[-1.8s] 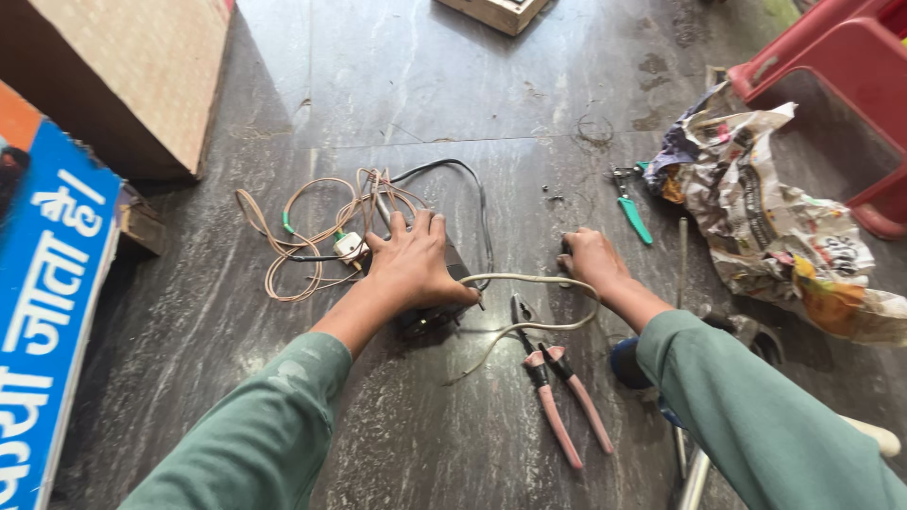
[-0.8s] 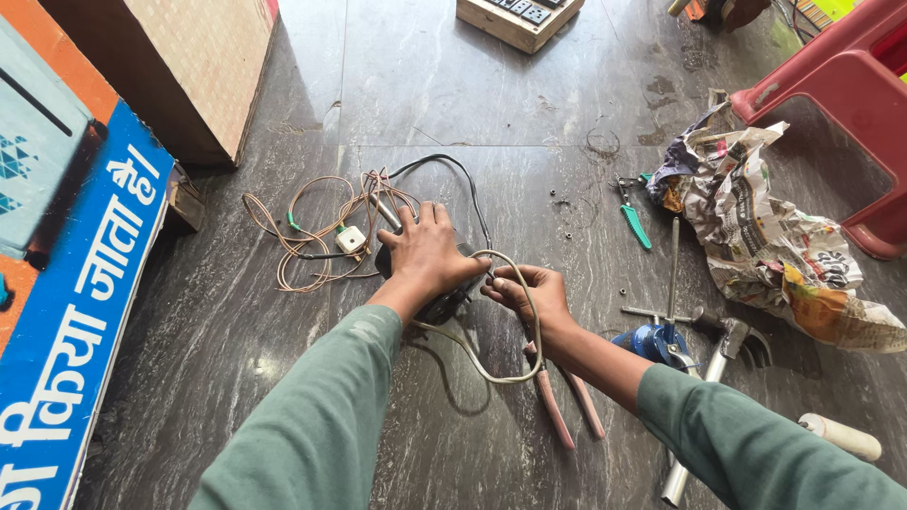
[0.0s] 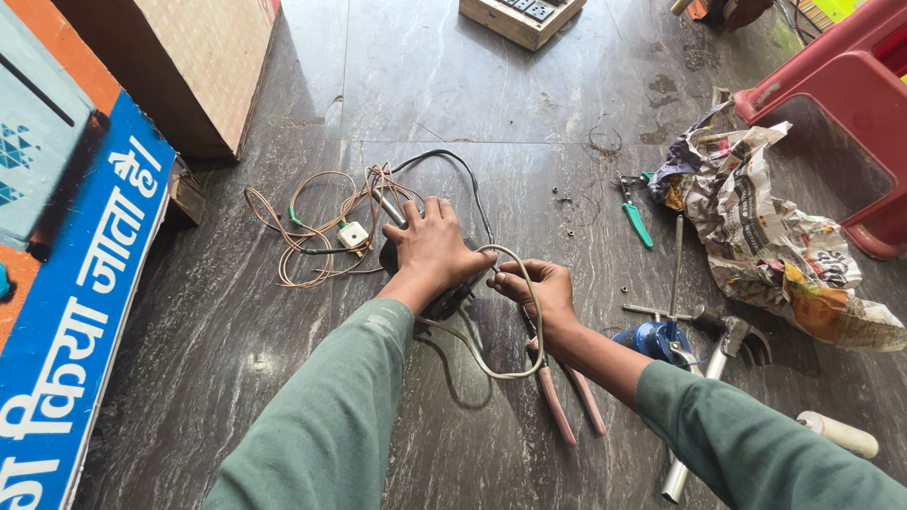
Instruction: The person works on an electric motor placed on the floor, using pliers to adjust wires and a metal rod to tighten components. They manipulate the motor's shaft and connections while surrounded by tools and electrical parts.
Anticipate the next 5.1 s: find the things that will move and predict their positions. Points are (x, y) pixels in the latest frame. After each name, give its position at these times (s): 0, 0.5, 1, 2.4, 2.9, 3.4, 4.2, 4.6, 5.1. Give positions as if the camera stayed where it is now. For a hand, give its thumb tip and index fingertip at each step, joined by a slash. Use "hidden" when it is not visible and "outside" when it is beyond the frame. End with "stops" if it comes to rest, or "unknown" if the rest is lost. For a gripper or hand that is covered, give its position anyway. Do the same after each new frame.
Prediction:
right hand: (500, 276)/(500, 271) (504, 271)/(503, 271) (512, 268)/(503, 271) (533, 285)/(505, 270) (525, 294)/(495, 279) (544, 294)/(519, 269) (521, 298)/(513, 262) (520, 296)/(505, 270) (514, 291)/(506, 253)

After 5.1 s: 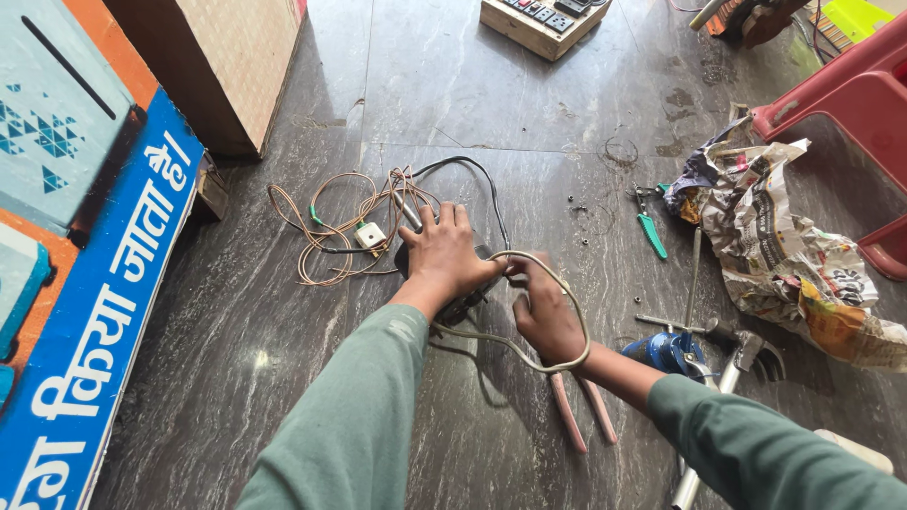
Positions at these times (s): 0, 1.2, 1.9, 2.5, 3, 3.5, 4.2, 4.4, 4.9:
black electric motor: (453, 289) (450, 287) (450, 287) (455, 285) (466, 272) (460, 261) (462, 244) (465, 239) (474, 243)
left hand: (508, 268)/(454, 214) (500, 268)/(453, 210) (500, 267)/(452, 210) (510, 261)/(463, 218) (524, 217)/(482, 161) (459, 327)/(397, 232) (477, 291)/(402, 212) (489, 279)/(404, 211) (492, 285)/(427, 207)
right hand: (524, 298)/(518, 259) (505, 272)/(502, 277) (500, 279)/(504, 273) (533, 265)/(522, 275) (631, 301)/(641, 289) (599, 298)/(611, 294) (582, 247)/(574, 261) (491, 302)/(485, 301) (485, 312)/(479, 308)

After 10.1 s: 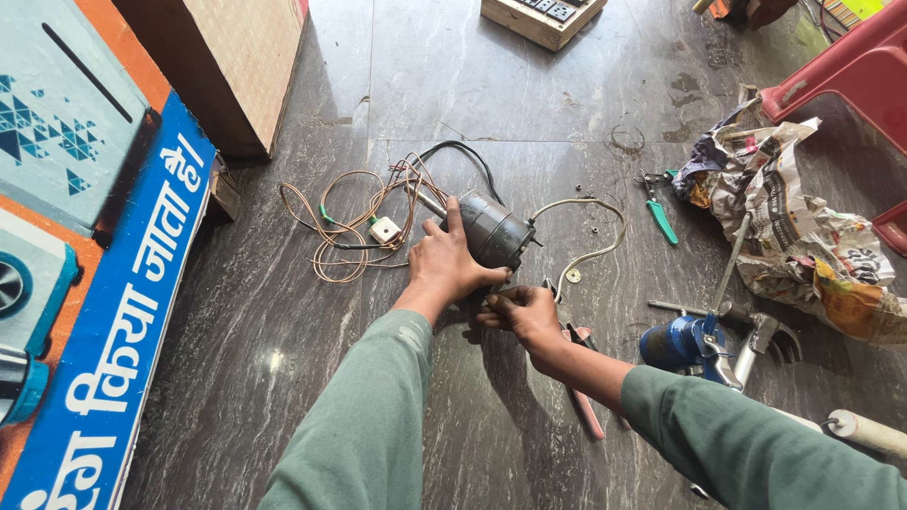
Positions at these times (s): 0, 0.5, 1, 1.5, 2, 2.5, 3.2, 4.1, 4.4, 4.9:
right hand: (493, 295)/(491, 302) (492, 306)/(497, 307) (494, 300)/(499, 303) (504, 319)/(496, 305) (499, 297)/(513, 283) (498, 285)/(490, 297) (490, 292)/(490, 307) (497, 294)/(495, 299) (494, 292)/(491, 305) (487, 301)/(492, 299)

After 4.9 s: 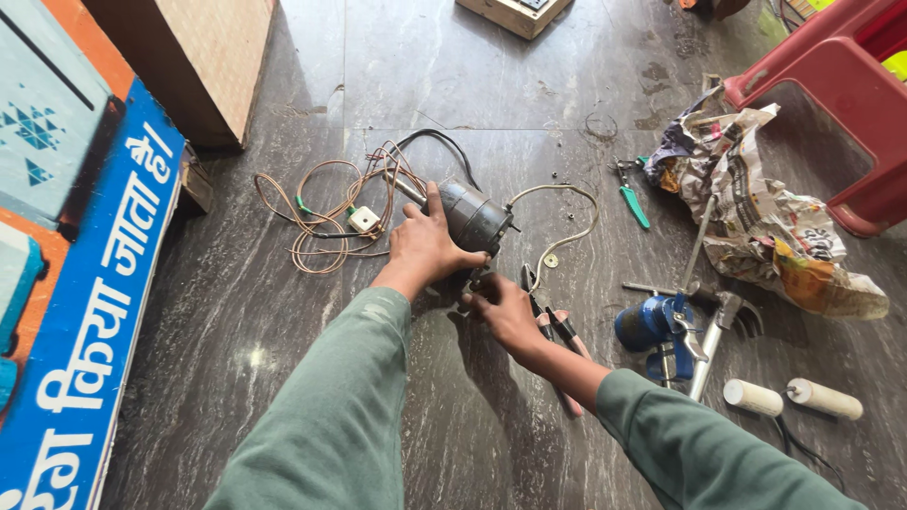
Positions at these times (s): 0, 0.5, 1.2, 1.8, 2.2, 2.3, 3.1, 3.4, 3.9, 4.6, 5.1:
black electric motor: (472, 220) (472, 222) (474, 221) (465, 222) (461, 220) (460, 220) (461, 217) (459, 210) (454, 198) stops
pink-handled pliers: (551, 323) (551, 323) (551, 323) (551, 323) (551, 323) (551, 323) (551, 323) (552, 331) (538, 293) (528, 297) (527, 294)
left hand: (483, 263)/(422, 178) (486, 269)/(425, 182) (486, 267)/(427, 179) (473, 268)/(413, 183) (477, 260)/(410, 187) (477, 259)/(410, 184) (475, 258)/(410, 179) (472, 248)/(408, 173) (468, 235)/(407, 161) stops
right hand: (468, 289)/(473, 287) (478, 287)/(482, 288) (479, 279)/(482, 291) (468, 288)/(468, 285) (463, 285)/(466, 283) (461, 288)/(467, 283) (480, 290)/(500, 309) (511, 335)/(542, 293) (523, 285)/(515, 287) (534, 333)/(524, 306) (538, 336)/(532, 306)

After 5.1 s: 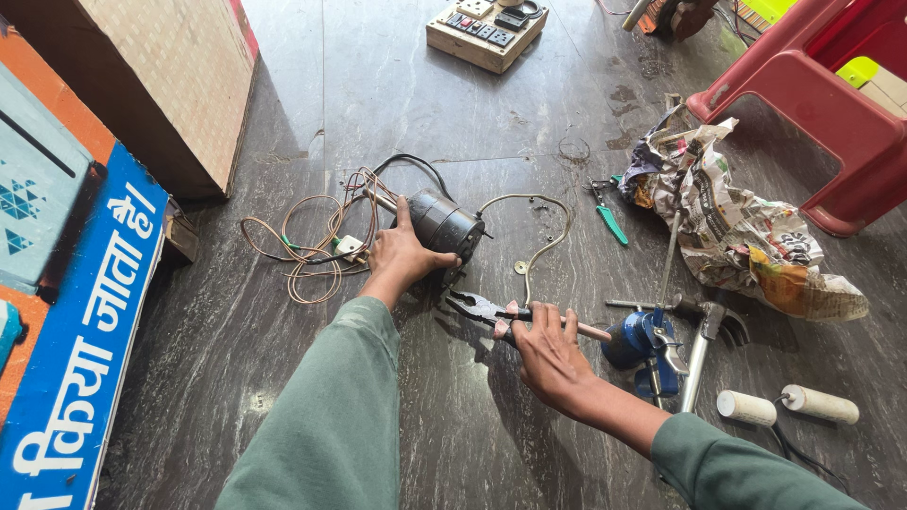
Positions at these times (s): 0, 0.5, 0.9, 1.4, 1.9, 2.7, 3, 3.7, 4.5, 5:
pink-handled pliers: (507, 320) (505, 319) (505, 318) (501, 323) (505, 318) (488, 323) (519, 340) (505, 307) (509, 331) hidden
right hand: (532, 359)/(525, 330) (528, 358)/(518, 327) (528, 363)/(521, 328) (526, 356)/(510, 342) (526, 354)/(512, 331) (516, 355)/(499, 350) (531, 364)/(533, 367) (528, 346)/(530, 316) (523, 357)/(519, 349) (445, 298)/(455, 285)

